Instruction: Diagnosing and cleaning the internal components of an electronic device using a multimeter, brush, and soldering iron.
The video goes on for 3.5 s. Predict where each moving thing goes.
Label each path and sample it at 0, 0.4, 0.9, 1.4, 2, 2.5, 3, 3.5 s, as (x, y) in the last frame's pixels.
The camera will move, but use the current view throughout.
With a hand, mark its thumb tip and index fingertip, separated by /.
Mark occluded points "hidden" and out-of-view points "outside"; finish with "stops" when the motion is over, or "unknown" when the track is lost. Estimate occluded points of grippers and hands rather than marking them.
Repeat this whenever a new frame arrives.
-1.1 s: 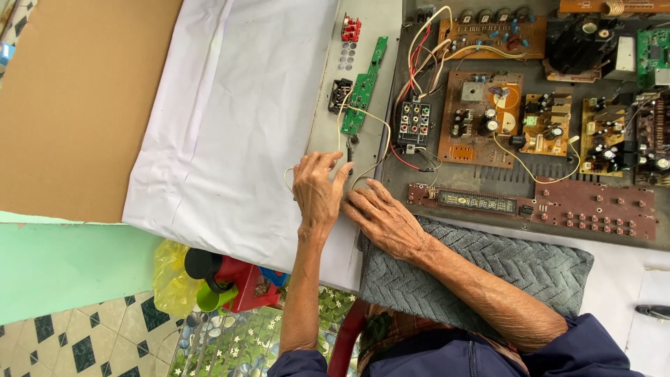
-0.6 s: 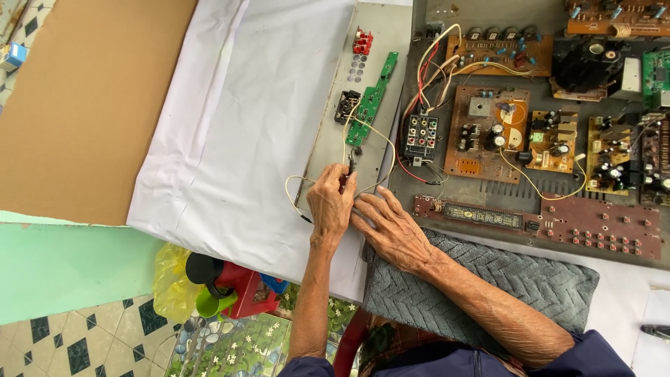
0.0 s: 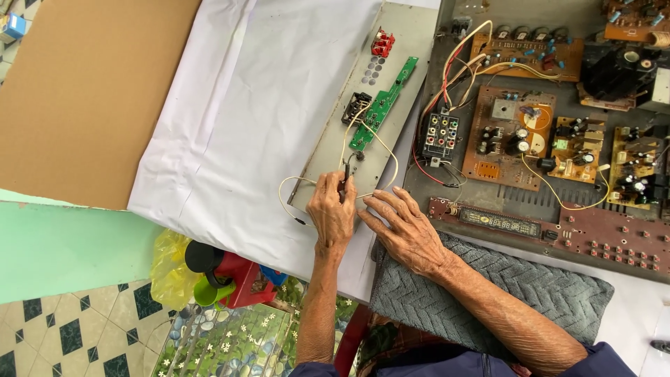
grey metal panel with green circuit board and connectors: (370, 114) (364, 127) (356, 126) stops
small dark cutting pliers: (344, 182) (342, 196) (338, 196) (340, 198) (338, 198) (340, 198) stops
left hand: (350, 177)/(346, 180) (344, 190)/(342, 192) (340, 190)/(339, 193) (347, 192)/(343, 196) (343, 196)/(342, 191) (348, 194)/(343, 186) (348, 192)/(346, 190) (346, 198)/(346, 189)
right hand: (376, 221)/(359, 212) (376, 222)/(359, 213) (373, 229)/(358, 222) (367, 251)/(368, 241) (366, 247)/(369, 243) stops

